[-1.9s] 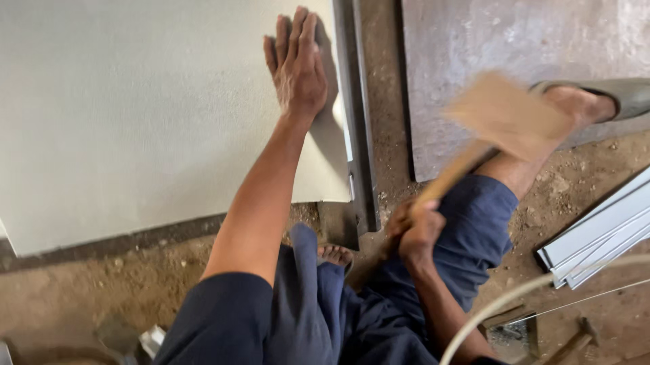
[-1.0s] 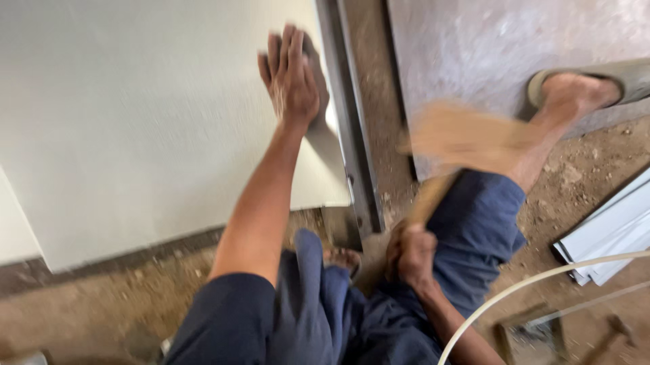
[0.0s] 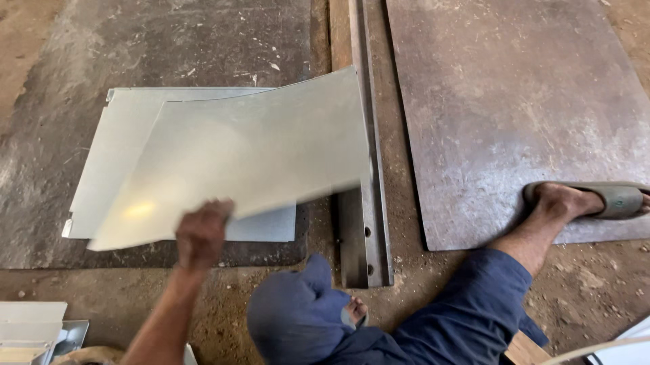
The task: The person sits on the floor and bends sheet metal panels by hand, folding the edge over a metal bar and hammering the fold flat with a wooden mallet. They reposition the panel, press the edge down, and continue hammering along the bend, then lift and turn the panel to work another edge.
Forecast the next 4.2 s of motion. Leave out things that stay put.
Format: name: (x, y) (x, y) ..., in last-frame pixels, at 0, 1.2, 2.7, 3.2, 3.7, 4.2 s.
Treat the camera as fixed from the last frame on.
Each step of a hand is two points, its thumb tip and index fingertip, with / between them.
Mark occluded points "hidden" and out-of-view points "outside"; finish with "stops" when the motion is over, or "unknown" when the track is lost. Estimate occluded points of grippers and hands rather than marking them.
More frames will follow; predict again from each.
notched sheet metal panel: (249, 157) (570, 100) (467, 158) stops
notched sheet metal panel: (114, 157) (114, 157) (114, 157) (193, 177) (246, 164) (253, 163)
left hand: (225, 209)/(226, 209) (444, 49)/(446, 37) (260, 247)/(258, 250) (268, 231)/(272, 231) (266, 247)/(264, 251) (248, 238)/(244, 241)
right hand: (542, 305)/(547, 307) (561, 174)/(554, 181) (299, 227)/(294, 232) (287, 213)/(286, 220) (363, 218)/(364, 231) (371, 240)/(374, 240)

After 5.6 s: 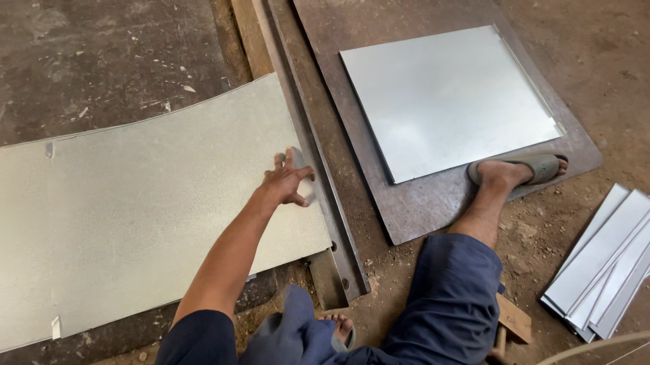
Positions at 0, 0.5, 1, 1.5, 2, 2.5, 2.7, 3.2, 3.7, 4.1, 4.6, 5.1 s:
wooden mallet: hidden (415, 231) (359, 236) (454, 247) (438, 231) (414, 232) (376, 244) (335, 155) (325, 14) (300, 82) (368, 41) (346, 47)
notched sheet metal panel: (183, 198) (191, 204) (191, 203) (190, 210) (184, 223) (185, 220) (178, 200) (178, 208) (181, 208) (179, 206) stops
left hand: (305, 206)/(314, 174) (305, 213)/(312, 180) (306, 212)/(313, 182) (306, 213)/(315, 177) (306, 212)/(315, 179) (308, 211)/(316, 181) (315, 197)/(312, 168) (309, 167)/(292, 150) (312, 170)/(294, 151) (310, 170)/(294, 151) (308, 169)/(293, 150) (312, 175)/(295, 154)

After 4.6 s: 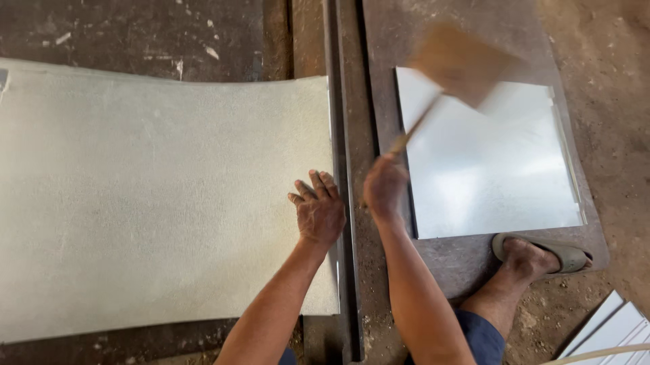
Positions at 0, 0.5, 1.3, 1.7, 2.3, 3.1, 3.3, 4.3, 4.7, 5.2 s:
wooden mallet: (455, 79) (422, 73) (373, 76) (358, 136) (367, 186) (378, 271) (433, 276) (412, 180) (453, 148) (423, 112)
notched sheet metal panel: (168, 198) (167, 195) (165, 202) (165, 202) (168, 204) (188, 204) (190, 211) (169, 195) (169, 200) (167, 200)
left hand: (332, 198)/(321, 171) (333, 204)/(320, 174) (335, 196)/(320, 172) (311, 186)/(307, 165) (306, 190)/(308, 170) (308, 193)/(309, 175) (309, 193)/(310, 176) (316, 193)/(320, 171) (327, 196)/(324, 170) (327, 196)/(324, 169)
right hand: (383, 155)/(373, 172) (382, 140)/(370, 156) (376, 142)/(369, 151) (371, 205)/(365, 225) (376, 262)/(370, 285) (382, 349)/(379, 364) (385, 357)/outside (386, 255)/(375, 273) (386, 209)/(372, 225) (382, 176)/(374, 189)

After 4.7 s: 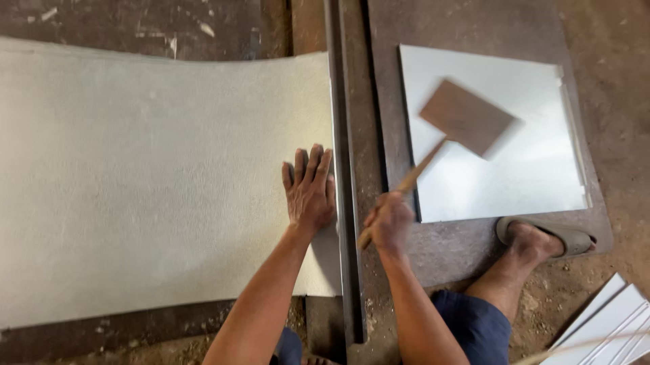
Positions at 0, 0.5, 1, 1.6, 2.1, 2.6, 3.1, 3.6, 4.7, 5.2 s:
wooden mallet: (460, 126) (430, 89) (379, 98) (453, 140) (433, 162) (392, 202) (387, 228) (456, 272) (371, 282) (400, 299)
notched sheet metal panel: (168, 180) (166, 181) (166, 183) (169, 183) (172, 183) (177, 182) (188, 199) (190, 218) (188, 206) (188, 210)
left hand: (330, 178)/(326, 150) (330, 177)/(327, 149) (331, 176)/(329, 149) (333, 174)/(330, 148) (333, 173)/(331, 148) (332, 174)/(331, 148) (331, 176)/(330, 150) (329, 175)/(328, 152) (315, 233)/(337, 195) (318, 231)/(340, 194)
right hand: (390, 190)/(376, 206) (386, 157)/(378, 170) (382, 155)/(374, 166) (410, 191)/(395, 203) (396, 230)/(391, 243) (401, 267)/(389, 283) (417, 299)/(398, 306) (407, 335)/(393, 349) (369, 347)/outside outside

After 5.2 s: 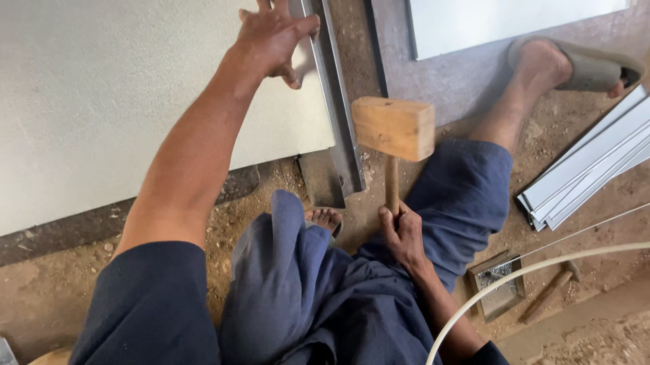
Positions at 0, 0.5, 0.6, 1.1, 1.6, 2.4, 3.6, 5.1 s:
wooden mallet: (393, 140) (471, 159) (380, 143) (500, 71) (365, 119) (520, 129) (354, 48) outside
notched sheet metal panel: (137, 81) (135, 91) (129, 86) (124, 81) (122, 82) (125, 110) (90, 59) (91, 56)
left hand: (296, 84)/(312, 32) (297, 83)/(319, 22) (295, 81)/(318, 20) (292, 77)/(314, 21) (290, 82)/(310, 27) (294, 81)/(311, 25) outside (301, 10)/outside
right hand: (386, 205)/(387, 216) (399, 209)/(391, 220) (390, 206)/(389, 217) (403, 168)/(394, 180) (382, 192)/(377, 204) (411, 190)/(395, 205) (361, 111)/(365, 140) outside/(352, 23)

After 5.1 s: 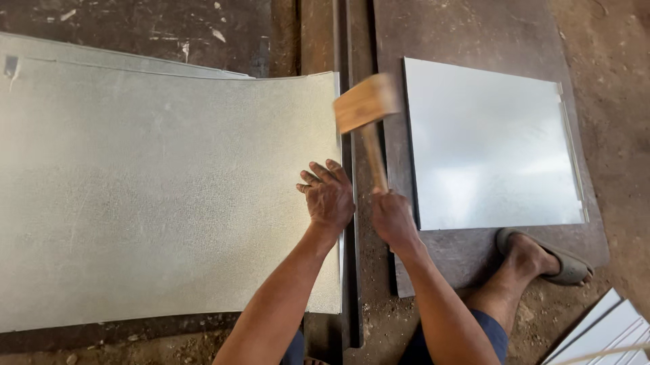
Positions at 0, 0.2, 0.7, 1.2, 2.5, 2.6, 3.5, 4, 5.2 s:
wooden mallet: (367, 114) (407, 132) (404, 80) (497, 84) (410, 40) (363, 71) (478, 213) (423, 248) (481, 193)
notched sheet metal panel: (173, 193) (171, 195) (173, 192) (172, 191) (173, 191) (174, 195) (193, 186) (199, 185) (176, 189)
left hand: (338, 192)/(324, 161) (342, 188)/(325, 159) (341, 192)/(326, 161) (354, 196)/(324, 163) (342, 184)/(326, 159) (345, 183)/(327, 160) (315, 175)/(316, 154) (313, 178)/(312, 157) (322, 179)/(318, 154)
right hand: (382, 196)/(376, 211) (388, 211)/(382, 228) (385, 167)/(373, 189) (404, 150)/(384, 170) (382, 142)/(380, 153) (379, 148)/(379, 161) (406, 287)/(386, 296) (394, 333)/(384, 337) (405, 252)/(385, 263)

